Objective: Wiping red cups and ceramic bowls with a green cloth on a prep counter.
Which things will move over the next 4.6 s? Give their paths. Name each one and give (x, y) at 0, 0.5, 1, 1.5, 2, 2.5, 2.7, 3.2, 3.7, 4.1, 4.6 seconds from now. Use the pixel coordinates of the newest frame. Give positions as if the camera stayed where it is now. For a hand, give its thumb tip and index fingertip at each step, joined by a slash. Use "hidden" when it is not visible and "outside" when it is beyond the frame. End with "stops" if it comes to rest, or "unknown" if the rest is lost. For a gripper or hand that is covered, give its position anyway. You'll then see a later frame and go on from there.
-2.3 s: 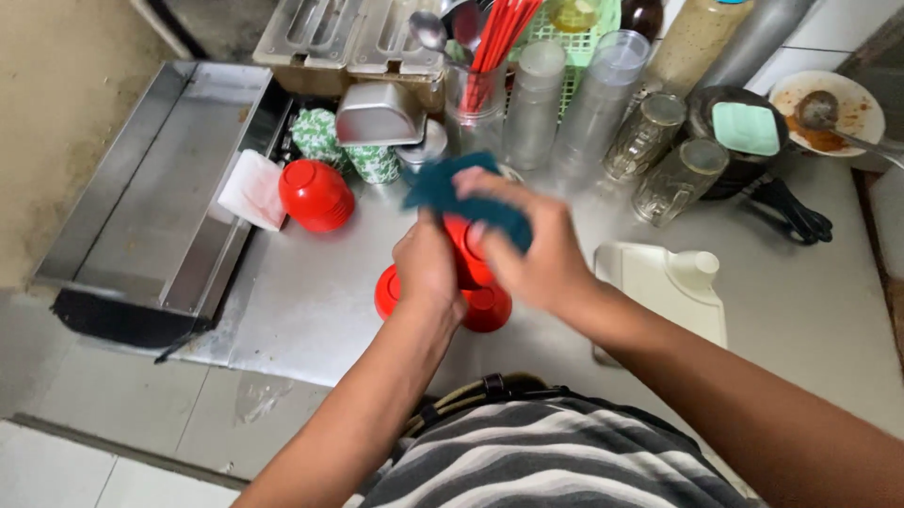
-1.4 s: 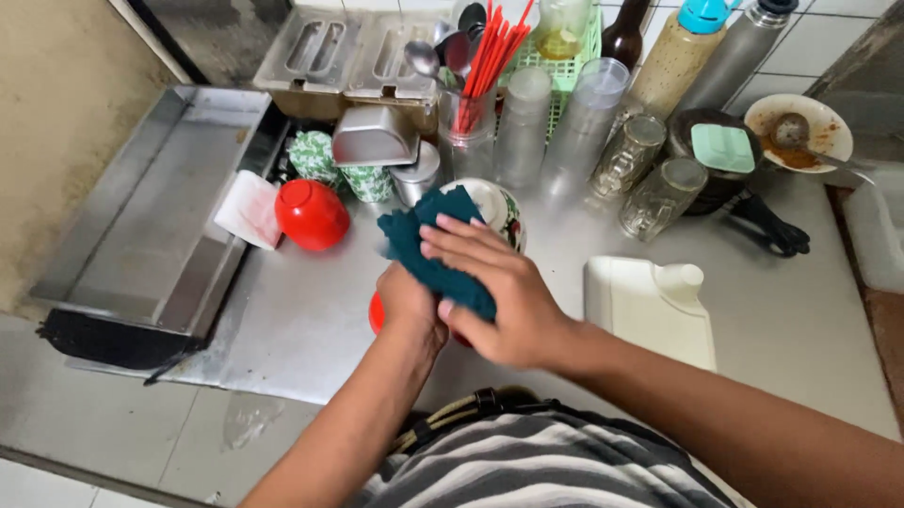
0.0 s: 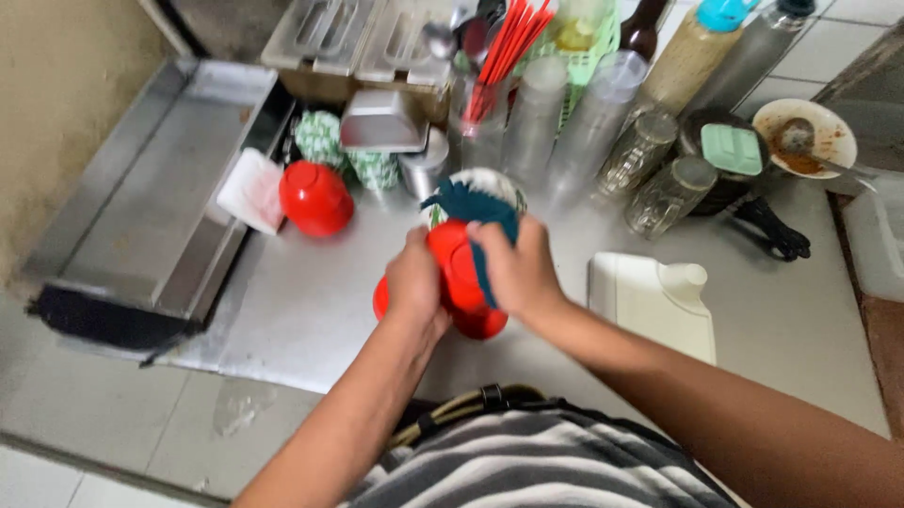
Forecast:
dark green cloth: (480, 219) (442, 227) (496, 206) (468, 196) (454, 221) (456, 202) (461, 204) (449, 217) (494, 208) (491, 215) (479, 204)
red plastic cup: (458, 262) (431, 273) (459, 243) (439, 236) (440, 231) (440, 225) (441, 222) (456, 235) (469, 247) (463, 253) (463, 257)
left hand: (420, 225)/(448, 230) (416, 241)/(446, 224) (435, 230)/(458, 214) (408, 211)/(451, 204) (408, 203)/(459, 197) (395, 180)/(468, 177) (402, 178)/(475, 181) (405, 197)/(468, 196) (441, 194)/(492, 211) (433, 199)/(490, 212) (430, 197)/(484, 206)
right hand: (468, 231)/(461, 210) (453, 268)/(450, 211) (481, 214)/(479, 216) (465, 223)/(474, 178) (456, 289)/(451, 218) (441, 257)/(445, 190) (440, 258)/(449, 193) (446, 267)/(440, 211) (483, 195)/(478, 186) (488, 216)/(482, 208) (490, 232)/(475, 195)

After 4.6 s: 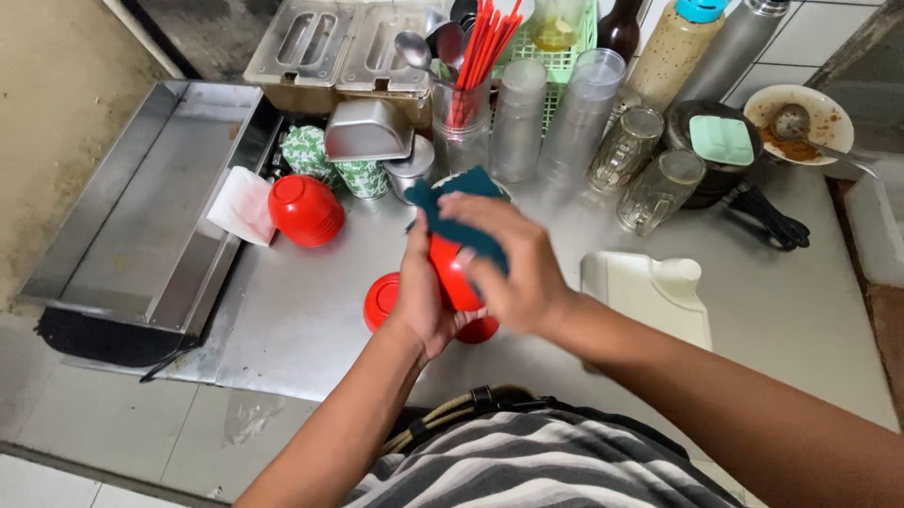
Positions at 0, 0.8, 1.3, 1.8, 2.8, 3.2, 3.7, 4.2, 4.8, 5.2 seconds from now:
dark green cloth: (463, 219) (486, 222) (439, 226) (463, 238) (477, 246) (489, 228) (444, 218) (451, 233) (465, 245) (488, 258)
red plastic cup: (455, 271) (452, 248) (423, 258) (451, 261) (464, 269) (472, 258) (465, 264) (457, 270) (441, 251) (453, 249)
left hand: (417, 212)/(474, 217) (408, 227)/(462, 216) (394, 230)/(453, 208) (422, 227)/(478, 229) (440, 226)/(493, 239) (446, 209)/(496, 219) (442, 204)/(491, 205) (437, 222)/(479, 236) (413, 209)/(460, 217) (412, 225)/(438, 251)
right hand: (476, 247)/(460, 210) (482, 220)/(469, 205) (451, 290)/(434, 223) (460, 256)/(451, 211) (472, 235)/(474, 224) (485, 226)/(494, 204) (459, 237)/(459, 201) (458, 239)/(448, 213) (483, 202)/(476, 216) (497, 184)/(477, 211)

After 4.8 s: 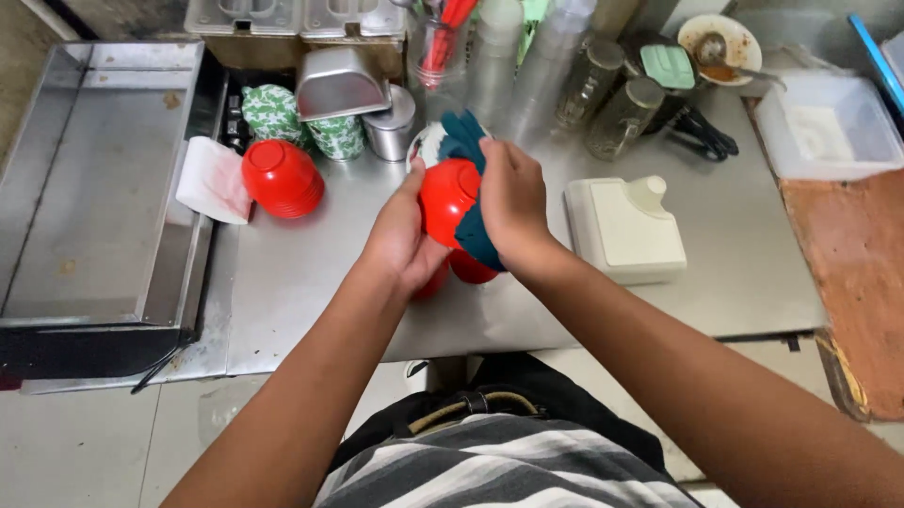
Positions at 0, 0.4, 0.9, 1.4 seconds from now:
dark green cloth: (473, 190) (492, 202) (474, 207) (490, 245)
red plastic cup: (451, 200) (454, 198) (444, 203) (456, 240)
left hand: (417, 159)/(465, 163) (409, 178)/(436, 202) (407, 168)/(436, 188) (434, 176)/(435, 221)
right hand: (491, 143)/(478, 161) (496, 125)/(473, 156) (493, 134)/(470, 165) (472, 173)/(461, 203)

